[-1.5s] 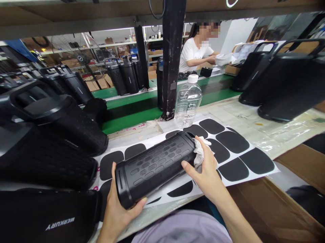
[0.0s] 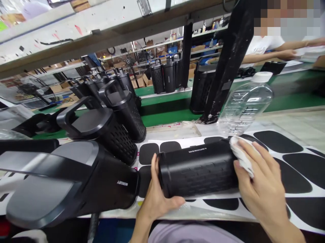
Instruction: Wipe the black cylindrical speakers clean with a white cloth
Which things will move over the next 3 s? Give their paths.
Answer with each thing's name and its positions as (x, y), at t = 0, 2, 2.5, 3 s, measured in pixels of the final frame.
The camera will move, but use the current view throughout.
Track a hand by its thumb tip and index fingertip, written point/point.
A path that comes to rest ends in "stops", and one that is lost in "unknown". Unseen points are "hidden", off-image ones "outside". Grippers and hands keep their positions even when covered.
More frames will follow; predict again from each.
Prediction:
black cylindrical speaker: (198, 169) (212, 167) (209, 166) (202, 172)
white cloth: (242, 155) (278, 149) (262, 141) (234, 153)
left hand: (182, 200)/(153, 157) (172, 183)/(154, 155) (178, 191)/(160, 162) (186, 206)/(156, 158)
right hand: (235, 163)/(234, 143) (277, 135)/(252, 147) (255, 140)/(257, 151) (231, 164)/(223, 145)

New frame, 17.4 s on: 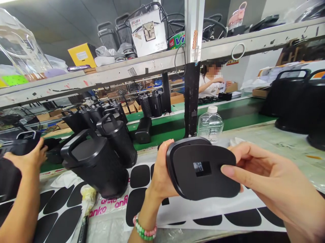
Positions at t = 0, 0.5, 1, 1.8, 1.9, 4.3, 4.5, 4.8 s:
black cylindrical speaker: (196, 164) hidden hidden (192, 161) hidden (187, 168) (185, 169) (185, 170)
white cloth: (237, 142) (237, 142) (237, 142) (237, 142) (237, 142) (237, 142) (230, 146) (220, 150)
black adhesive pad with cutout: (206, 171) (201, 169) (201, 168) (200, 168) (200, 168) hidden hidden hidden
right hand: (220, 172)/(230, 168) (215, 170)/(223, 163) (214, 169)/(224, 164) (210, 165)/(223, 162) (210, 166)/(222, 161) unknown

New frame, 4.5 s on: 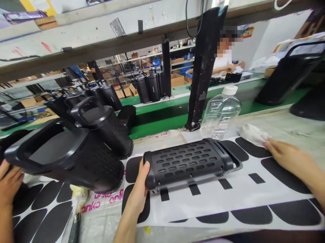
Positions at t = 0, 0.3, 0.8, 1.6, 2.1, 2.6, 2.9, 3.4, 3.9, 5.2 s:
black cylindrical speaker: (189, 164) (188, 164) (192, 167) (198, 173) (187, 180) stops
white cloth: (250, 139) (236, 143) (182, 157) (178, 196) (213, 177) stops
left hand: (145, 160)/(149, 154) (147, 161)/(148, 156) (149, 169)/(149, 158) (165, 197)/(149, 158) (159, 205)/(152, 179) (157, 202)/(149, 181) (157, 201)/(148, 181) (157, 200)/(147, 180) (157, 200)/(147, 179) (157, 201)/(146, 184)

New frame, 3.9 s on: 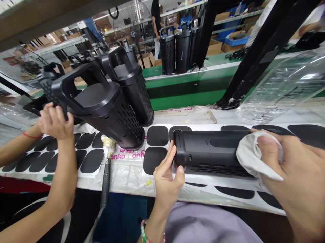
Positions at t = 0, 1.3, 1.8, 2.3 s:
black cylindrical speaker: (217, 152) (219, 153) (226, 154) (225, 155)
white cloth: (257, 155) (258, 155) outside (217, 144)
left hand: (181, 163)/(172, 145) (182, 164)/(172, 148) (189, 170)/(168, 125) (190, 164)/(173, 129)
right hand: (266, 138)/(262, 146) (262, 140)/(257, 137) outside (191, 161)/(190, 142)

